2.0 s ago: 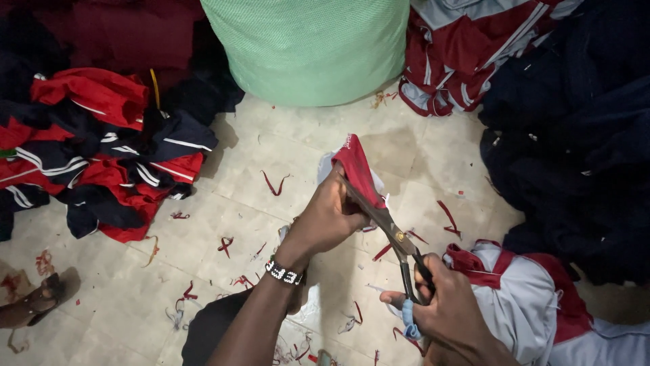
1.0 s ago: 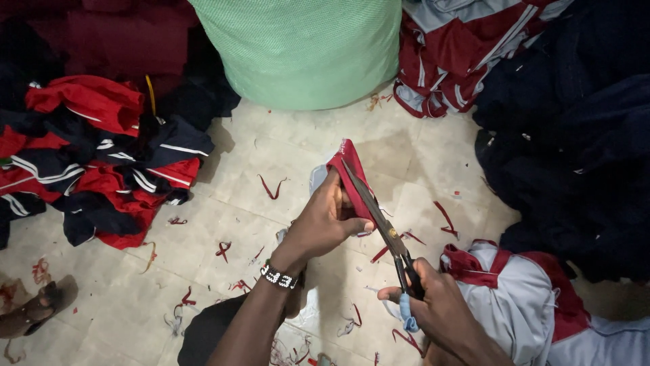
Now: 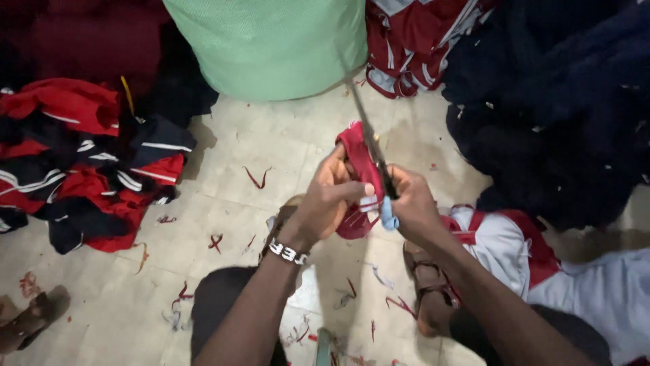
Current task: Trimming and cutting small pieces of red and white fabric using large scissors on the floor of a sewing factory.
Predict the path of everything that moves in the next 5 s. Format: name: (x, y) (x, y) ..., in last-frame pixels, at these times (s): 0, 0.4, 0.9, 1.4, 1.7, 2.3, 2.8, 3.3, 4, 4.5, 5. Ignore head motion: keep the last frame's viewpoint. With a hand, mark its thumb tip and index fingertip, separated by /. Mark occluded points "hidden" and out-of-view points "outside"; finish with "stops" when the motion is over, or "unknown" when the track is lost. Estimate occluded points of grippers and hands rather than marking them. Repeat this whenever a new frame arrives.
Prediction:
large tailor's scissors: (374, 142) (507, 175) (493, 318) (517, 305) (546, 308) (452, 309) (472, 286) (421, 320) (455, 309) (388, 331) (379, 294)
red and white jersey: (357, 178) (419, 271) outside outside (422, 353) outside (419, 352) outside (375, 348) (324, 321) (349, 352)
left hand: (375, 193)/(370, 144) (389, 341)/(381, 269) (365, 299)/(374, 303) outside/(398, 346) (370, 338)/(377, 343) (357, 356)/(350, 302) (384, 352)/(386, 339) outside/(375, 353) (320, 295)/(314, 293) (311, 296)/(309, 297) (336, 307)/(325, 300)
right hand: (355, 202)/(369, 189) (434, 260)/(440, 224) (441, 355)/(458, 360) (459, 348)/(470, 350) (494, 339)/(492, 327) (388, 356)/(402, 365) (450, 347)/(438, 335) outside outside/(431, 364) outside (356, 358)/(375, 354)

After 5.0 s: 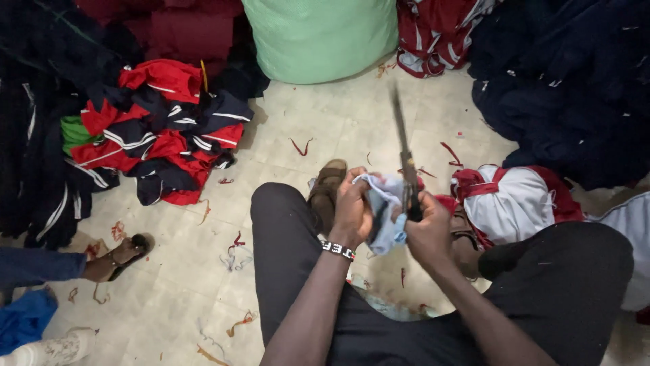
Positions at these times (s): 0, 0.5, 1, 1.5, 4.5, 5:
large tailor's scissors: (407, 161) (568, 124) (566, 129) (536, 137) hidden (383, 356)
red and white jersey: (384, 211) (434, 211) (439, 196) (431, 214) (443, 162) (440, 207)
left hand: (374, 182)/(366, 176) (367, 214)/(374, 213) (365, 195)/(361, 193) (370, 192)/(352, 196) unknown
right hand: (390, 211)/(405, 209) (514, 164)/(521, 175) (526, 179)/(530, 176) (511, 186)/(516, 182) outside unknown

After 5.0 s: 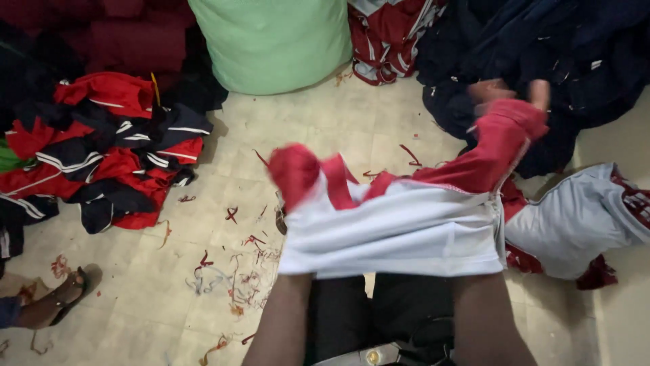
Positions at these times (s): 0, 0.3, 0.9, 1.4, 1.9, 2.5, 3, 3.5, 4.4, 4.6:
red and white jersey: (408, 199) (411, 248) (384, 201) (367, 214) (367, 206) (377, 203) (548, 188) (442, 157) hidden hidden
red and white jersey: (510, 203) (510, 203) (510, 203) (510, 203) (510, 203) (510, 203) (510, 203) (510, 203) (482, 182) (485, 176)

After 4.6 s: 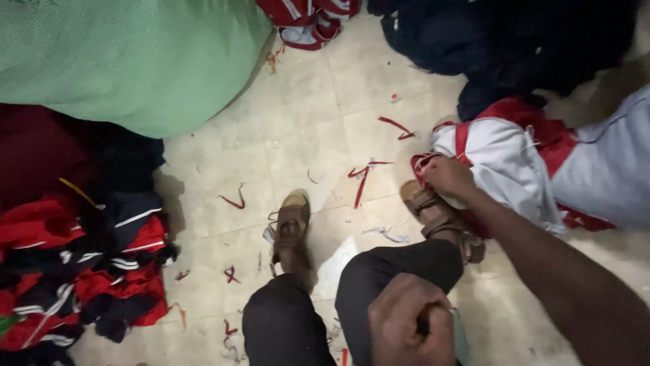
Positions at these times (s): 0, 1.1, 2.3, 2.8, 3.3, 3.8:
red and white jersey: (498, 163) outside outside (313, 363) (332, 306) (343, 271)
red and white jersey: hidden (499, 238) (499, 238) (499, 238) (483, 158) (503, 163)
left hand: (431, 303)/(445, 311) (428, 285)/(338, 228) outside (271, 365)/outside unknown
right hand: (425, 173)/(421, 175) outside (281, 345)/(299, 325) (352, 241)/(356, 239) (418, 183)/(406, 163) (479, 167)/(481, 141)

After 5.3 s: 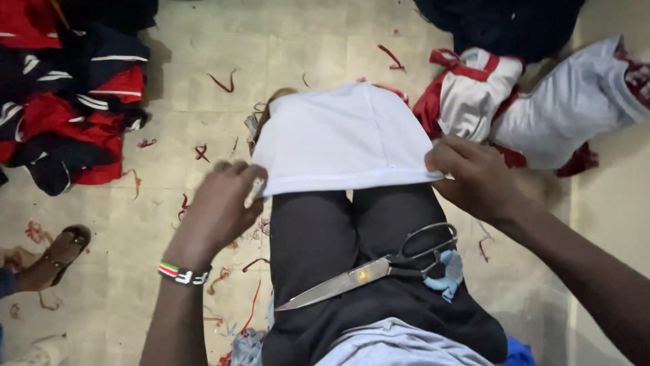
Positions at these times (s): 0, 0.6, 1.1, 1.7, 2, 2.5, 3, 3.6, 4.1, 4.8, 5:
large tailor's scissors: (364, 274) (364, 274) (367, 275) (492, 260) (470, 233) (442, 219) (267, 130) outside outside (296, 86) (313, 90)
red and white jersey: (343, 140) (347, 136) (364, 137) (340, 136) (339, 135) (344, 132) (347, 128) (342, 131) (379, 141) (354, 156) (351, 154)
left hand: (260, 195)/(264, 174) (398, 167)/(402, 170) (407, 168)/(402, 173) (383, 167)/(381, 170) (376, 164)/(377, 167) (384, 178)/(385, 179) (230, 184)/(234, 211) (274, 144)/(273, 131) (273, 154)/(272, 132) (273, 142)/(270, 128) (267, 140)/(271, 138)
right hand: (446, 162)/(440, 166) (441, 189)/(434, 188) (450, 265)/(431, 258) (523, 312)/(523, 277) (528, 282)/(527, 284) (465, 266)/(483, 268) (301, 196)/(311, 149) (364, 97)/(367, 75) (446, 49)/(457, 33) (348, 113)/(338, 91) (364, 116)/(354, 91)

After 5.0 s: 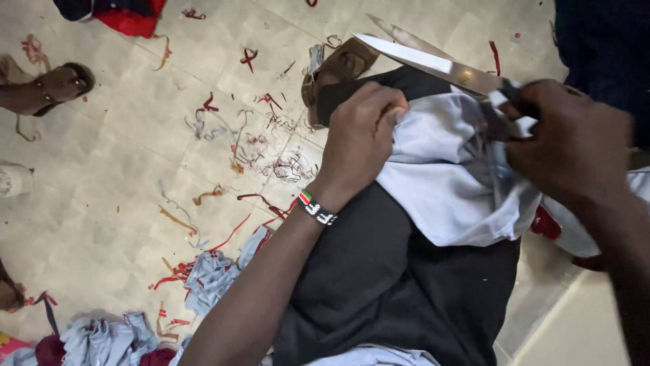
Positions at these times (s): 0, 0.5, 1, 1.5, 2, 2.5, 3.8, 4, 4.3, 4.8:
large tailor's scissors: (467, 77) (485, 156) (470, 196) (455, 219) (456, 223) (433, 214) outside outside (517, 192) (508, 235)
red and white jersey: (452, 168) (450, 158) (459, 157) (466, 157) (467, 160) (466, 155) (526, 132) (503, 135) (443, 157) (451, 165)
left hand: (391, 111)/(400, 113) (295, 111)/(282, 81) (370, 126)/(375, 129) (372, 132)/(376, 127) (365, 122)/(371, 130) (359, 125)/(363, 129) (367, 126)/(365, 129) (348, 108)/(360, 113) (331, 157)/(343, 132) (424, 189)/(425, 183)
right hand: (504, 139)/(511, 104) (547, 220)/(546, 182) (502, 260)/(501, 258) (487, 273)/(480, 279) (488, 282)/(484, 290) (467, 276)/(477, 288) unknown

